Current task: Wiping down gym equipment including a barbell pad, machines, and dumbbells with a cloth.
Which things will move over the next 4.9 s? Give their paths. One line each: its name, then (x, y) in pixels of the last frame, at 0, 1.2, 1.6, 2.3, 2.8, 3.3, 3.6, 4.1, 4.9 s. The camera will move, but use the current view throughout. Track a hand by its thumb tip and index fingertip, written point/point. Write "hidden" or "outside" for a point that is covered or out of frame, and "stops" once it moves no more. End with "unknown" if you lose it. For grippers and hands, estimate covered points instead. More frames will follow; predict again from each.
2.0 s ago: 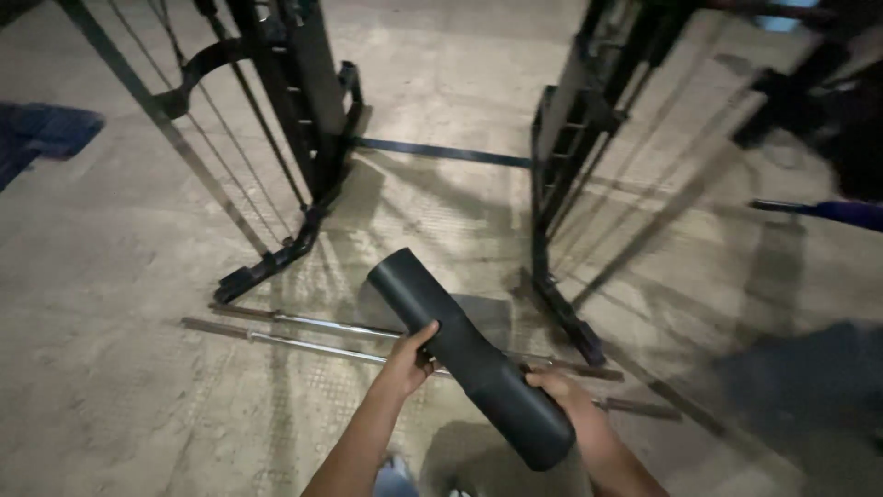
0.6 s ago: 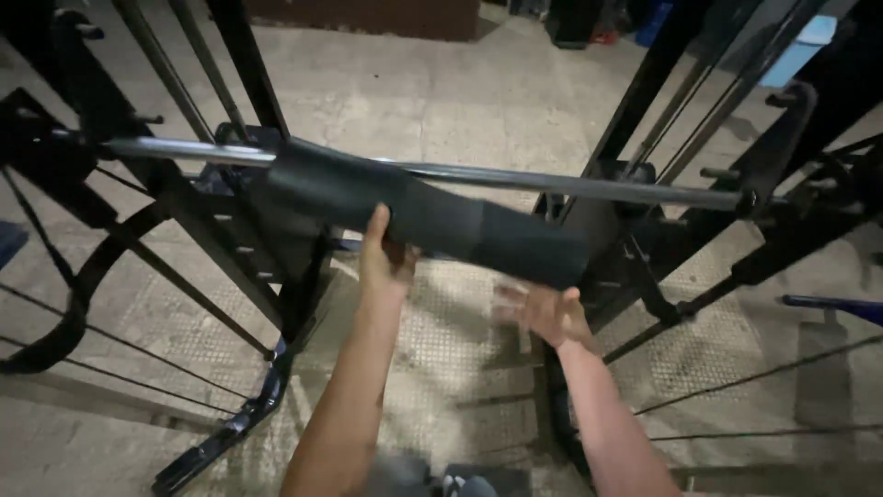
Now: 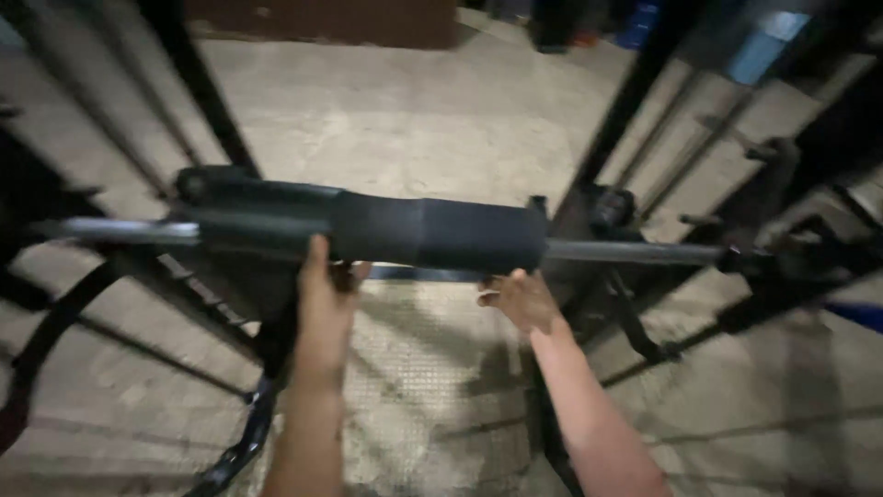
black foam barbell pad: (373, 228) (384, 229) (386, 245) (390, 244) (420, 243) (423, 243) (416, 242) (383, 246) (423, 244)
left hand: (315, 242)/(334, 237) (331, 252)/(330, 269) (331, 271)/(336, 285) (301, 213)/(294, 208) (387, 244)/(376, 218) (352, 229)/(333, 216) (429, 266)/(416, 221) (454, 232)/(439, 214) (485, 252)/(468, 216)
right hand: (517, 268)/(492, 262) (502, 258)/(491, 256) (505, 268)/(498, 271) (527, 294)/(522, 286) (412, 238)/(423, 218) (477, 223)/(493, 216) (478, 244)/(497, 213) (473, 269)/(497, 227) (550, 280)/(562, 231)

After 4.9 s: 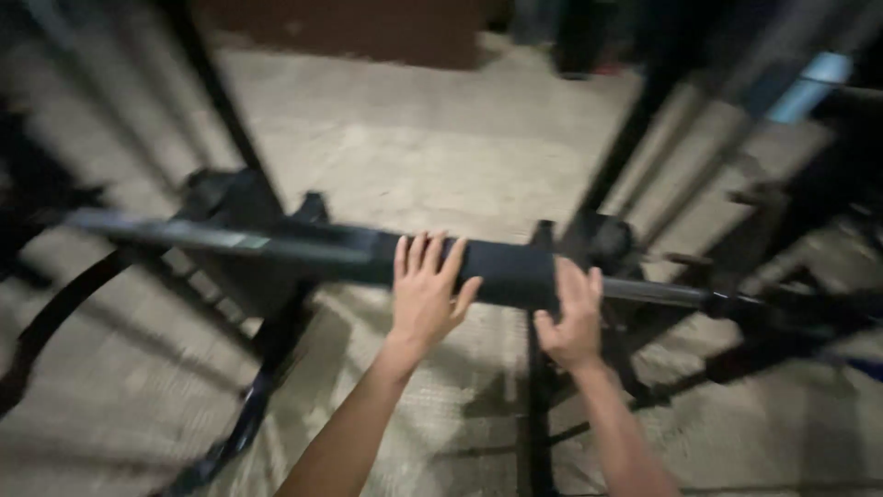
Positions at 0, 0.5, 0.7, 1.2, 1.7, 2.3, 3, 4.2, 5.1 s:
black foam barbell pad: (417, 262) (449, 237) (449, 237) hidden hidden hidden hidden hidden hidden
left hand: (472, 277)/(457, 240) (281, 447)/(239, 428) outside outside unknown
right hand: (539, 311)/(555, 262) (456, 337)/(477, 288) (356, 449)/(360, 393) outside unknown

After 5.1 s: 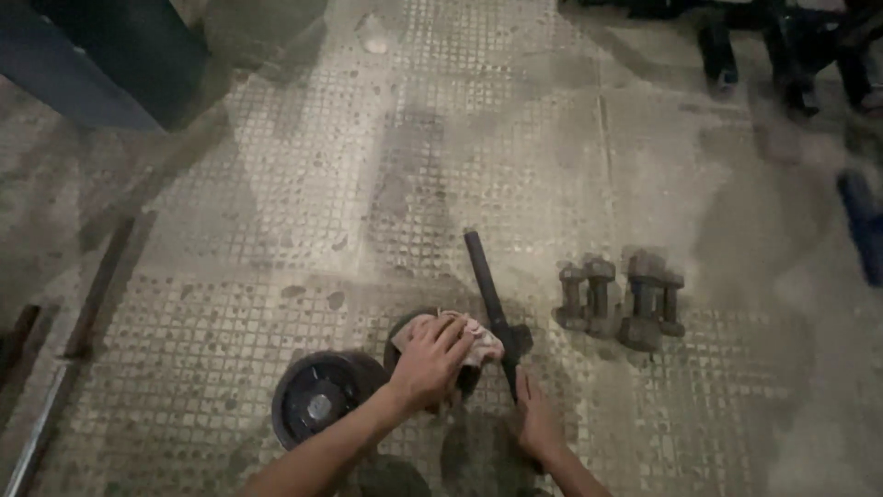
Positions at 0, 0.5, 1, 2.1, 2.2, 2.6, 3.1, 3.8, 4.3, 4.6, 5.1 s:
short black straight cable bar: (505, 335) (514, 346) (542, 306) (804, 403) outside hidden hidden (819, 476) (817, 435) (721, 388) (650, 265)
pinkish-beige cleaning cloth: (459, 335) (495, 337) (549, 320) (700, 306) (668, 270) hidden hidden hidden hidden hidden hidden
left hand: (465, 361)/(475, 331) (492, 326)/(498, 322) (534, 292)/(537, 307) (754, 231)/(706, 265) (699, 191)/(687, 231) unknown
right hand: (511, 409)/(521, 365) (515, 389)/(519, 387) (532, 351)/(527, 320) outside unknown

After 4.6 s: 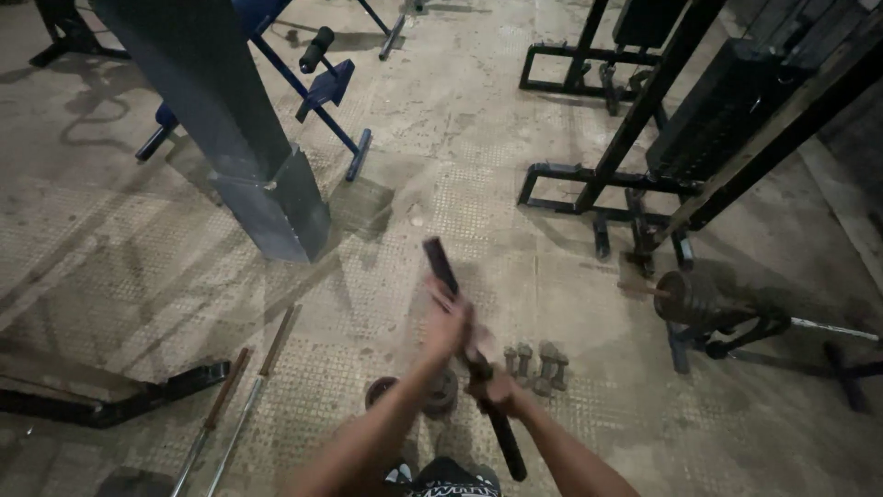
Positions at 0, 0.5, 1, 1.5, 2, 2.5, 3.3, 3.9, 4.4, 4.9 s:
short black straight cable bar: (476, 360) (472, 340) (452, 287) (435, 257) (490, 297) (519, 300) (545, 312) (558, 350) outside outside
pinkish-beige cleaning cloth: (464, 329) (470, 343) (460, 310) (453, 301) (466, 334) (464, 381) (479, 353) (537, 374) outside outside
left hand: (461, 296)/(455, 297) (489, 338)/(471, 352) (474, 301)/(472, 303) (464, 287)/(452, 272) (482, 333)/(475, 322) (496, 371)/(495, 362) (488, 374)/(485, 347) (558, 341)/(544, 333) outside outside
right hand: (467, 392)/(474, 392) (476, 363)/(469, 356) (464, 376)/(467, 378) (497, 325)/(483, 325) (479, 277)/(471, 288) (518, 273)/(508, 275) (555, 285)/(550, 286) (573, 324)/(562, 324) outside outside

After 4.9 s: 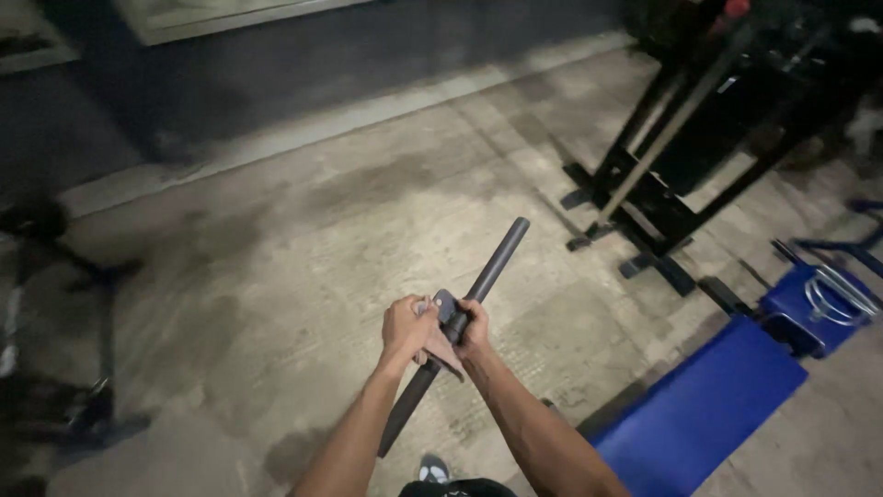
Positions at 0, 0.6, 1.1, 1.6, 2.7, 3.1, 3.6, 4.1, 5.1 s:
short black straight cable bar: (457, 322) (492, 191) (556, 121) (616, 69) (726, 52) (710, 56) (701, 69) (737, 67) (739, 83)
pinkish-beige cleaning cloth: (436, 342) (473, 207) (537, 132) (595, 74) (707, 66) (687, 70) (693, 60) (725, 70) (723, 92)
left hand: (434, 308)/(427, 306) (483, 179)/(478, 175) (547, 111)/(545, 108) (609, 57)/(606, 57) (734, 56)/(734, 61) (711, 69)/(711, 70) (718, 60)/(717, 62) (755, 65)/(756, 69) (754, 88)/(750, 91)
right hand: (459, 300)/(441, 303) (504, 182)/(489, 179) (565, 118)/(554, 113) (626, 69)/(616, 62) (737, 56)/(736, 53) (713, 67)/(719, 63) (704, 79)/(710, 75) (738, 76)/(747, 72) (736, 90)/(741, 83)

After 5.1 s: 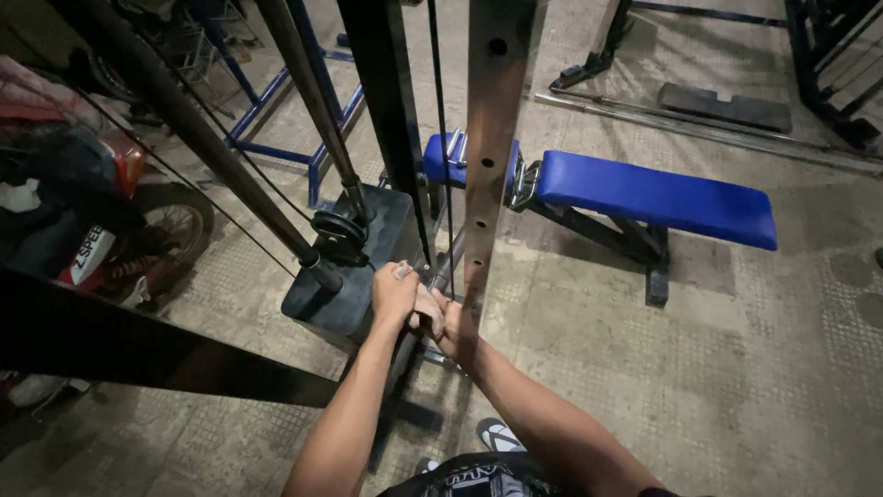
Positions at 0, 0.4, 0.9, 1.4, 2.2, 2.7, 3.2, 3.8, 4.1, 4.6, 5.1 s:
pinkish-beige cleaning cloth: (426, 306) (424, 315) (453, 321) (575, 376) (834, 379) outside outside outside outside outside outside
left hand: (413, 271)/(408, 276) (418, 282)/(409, 279) (470, 309)/(452, 304) (589, 334)/(570, 342) (829, 345)/(834, 337) outside outside outside outside outside outside
right hand: (435, 288)/(413, 290) (426, 291)/(409, 298) (446, 312)/(427, 318) (582, 336)/(564, 334) (867, 378)/(830, 354) outside outside outside outside outside outside

